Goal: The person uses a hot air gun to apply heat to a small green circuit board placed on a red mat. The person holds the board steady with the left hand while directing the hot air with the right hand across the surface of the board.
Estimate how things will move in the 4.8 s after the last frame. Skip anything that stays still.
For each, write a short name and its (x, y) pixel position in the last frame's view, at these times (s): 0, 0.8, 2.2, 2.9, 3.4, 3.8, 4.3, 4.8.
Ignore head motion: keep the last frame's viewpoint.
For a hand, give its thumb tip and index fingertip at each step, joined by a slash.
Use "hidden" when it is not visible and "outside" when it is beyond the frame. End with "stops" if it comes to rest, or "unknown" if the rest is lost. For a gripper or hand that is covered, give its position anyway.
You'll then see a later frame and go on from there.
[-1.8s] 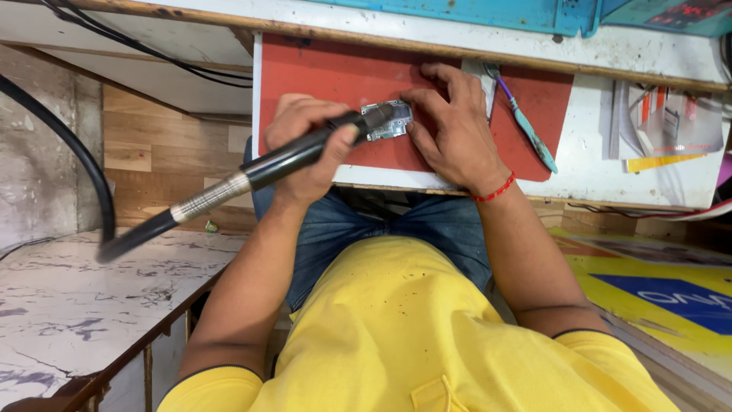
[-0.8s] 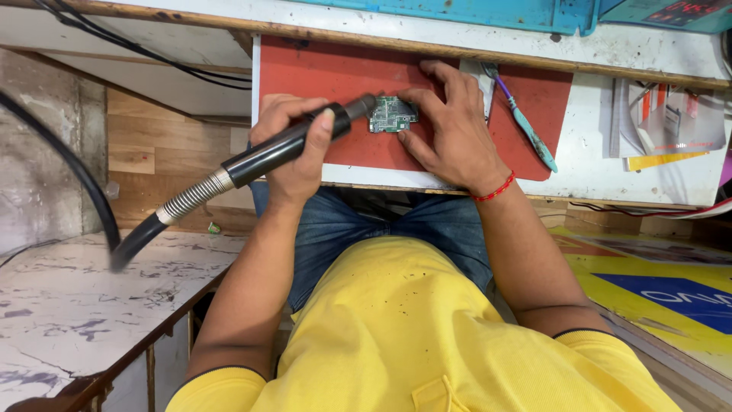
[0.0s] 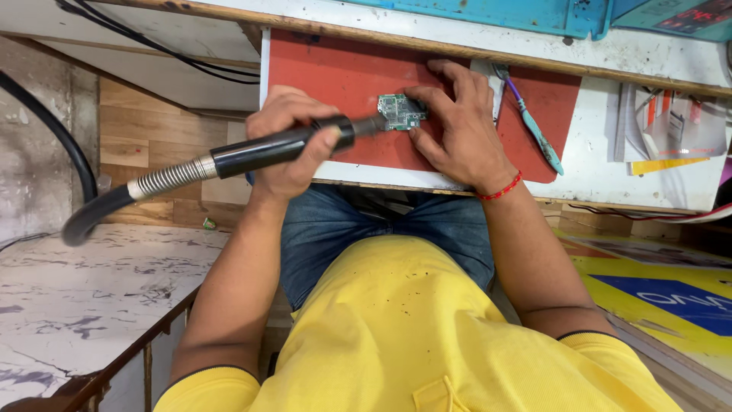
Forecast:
black hot air gun: (269, 150) (261, 141) (271, 147) (270, 150) (266, 144) (284, 158) (282, 164) (278, 163)
small green circuit board: (401, 111) (400, 112) (396, 104) (392, 109) (395, 108) (387, 110) (384, 115) (385, 118)
left hand: (337, 132)/(330, 116) (329, 112)/(318, 101) (339, 130)/(331, 115) (334, 122)/(323, 108) (331, 113)/(320, 101) (355, 143)/(347, 125) (347, 141)/(335, 121) (341, 134)/(328, 115)
right hand: (416, 133)/(411, 93) (416, 132)/(409, 93) (418, 122)/(414, 84) (413, 126)/(411, 87) (424, 117)/(419, 85) (414, 122)/(409, 91) (409, 126)/(404, 95) (410, 129)/(404, 98)

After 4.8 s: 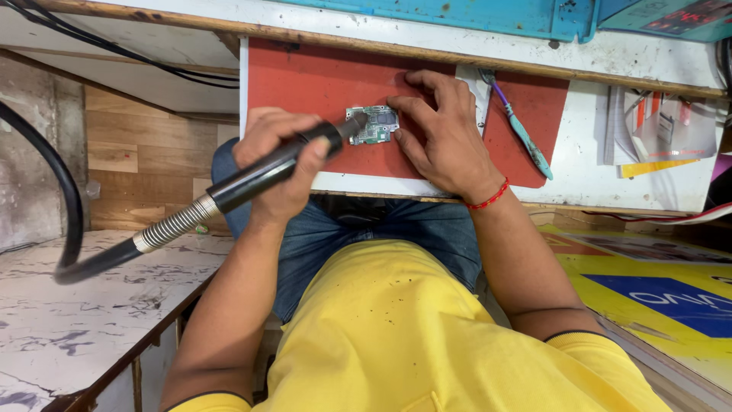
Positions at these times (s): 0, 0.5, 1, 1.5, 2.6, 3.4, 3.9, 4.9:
black hot air gun: (263, 174) (259, 167) (254, 162) (253, 161) (276, 170) (263, 162) (260, 158) (271, 165)
left hand: (327, 142)/(313, 123) (319, 129)/(305, 113) (310, 121)/(294, 107) (306, 120)/(292, 104) (345, 152)/(330, 133) (324, 125)/(312, 112) (324, 125)/(314, 115) (335, 143)/(323, 123)
right hand: (399, 134)/(392, 103) (406, 125)/(394, 94) (402, 125)/(396, 91) (404, 126)/(396, 95) (401, 127)/(394, 93) (408, 122)/(400, 90) (403, 125)/(399, 92) (403, 128)/(398, 94)

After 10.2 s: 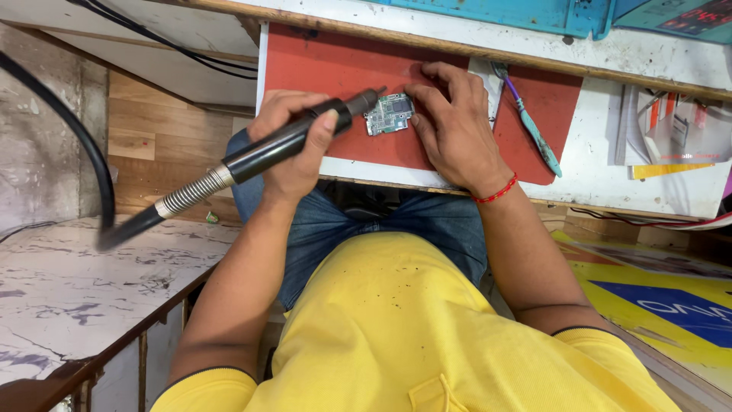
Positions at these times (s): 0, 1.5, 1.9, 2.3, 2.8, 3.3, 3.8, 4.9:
black hot air gun: (274, 148) (287, 153) (277, 146) (279, 148) (276, 145) (286, 147) (293, 156) (280, 142)
left hand: (336, 114)/(323, 103) (357, 141)/(344, 120) (340, 118)/(328, 104) (340, 118)/(324, 102) (340, 116)/(327, 102) (353, 128)/(339, 112) (364, 145)/(351, 123) (339, 115)/(326, 101)

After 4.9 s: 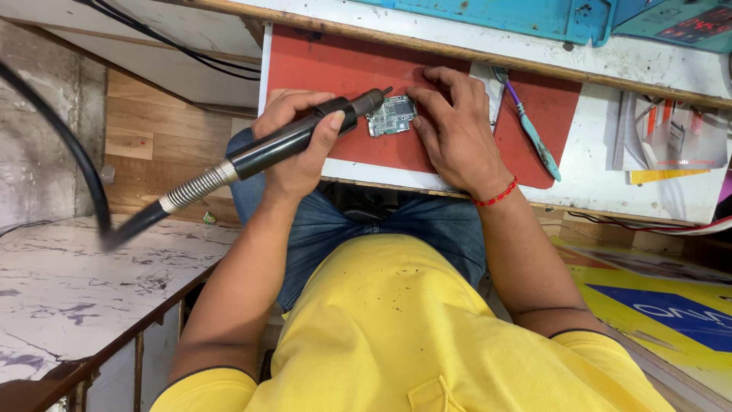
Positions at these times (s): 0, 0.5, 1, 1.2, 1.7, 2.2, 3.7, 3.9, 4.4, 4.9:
black hot air gun: (281, 143) (280, 147) (288, 151) (281, 148) (289, 155) (290, 155) (276, 145) (280, 147) (284, 143) (291, 150)
left hand: (341, 117)/(328, 103) (344, 120)/(331, 106) (355, 138)/(346, 123) (345, 124)/(334, 109) (359, 149)/(351, 130) (358, 142)/(344, 123) (339, 116)/(328, 104) (342, 117)/(331, 107) (345, 115)/(331, 102) (357, 137)/(347, 122)

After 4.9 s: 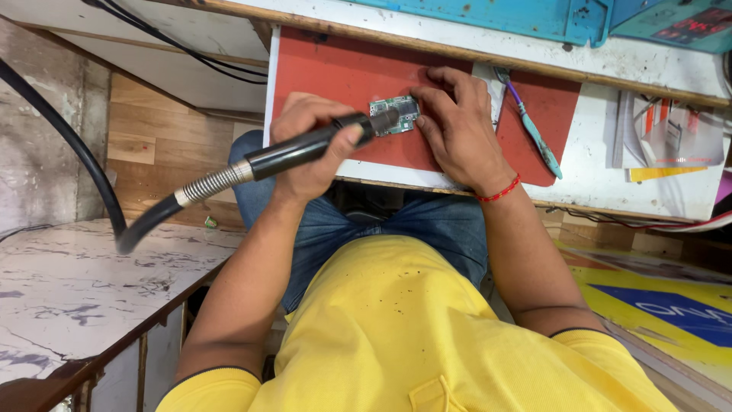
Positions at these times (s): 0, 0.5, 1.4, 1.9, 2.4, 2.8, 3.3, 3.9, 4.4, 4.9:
left hand: (362, 136)/(351, 122) (368, 144)/(353, 125) (364, 141)/(352, 125) (360, 135)/(349, 121) (361, 145)/(347, 124) (351, 130)/(339, 117) (351, 132)/(342, 116) (355, 130)/(340, 113) (349, 118)/(334, 104) (351, 120)/(337, 108)

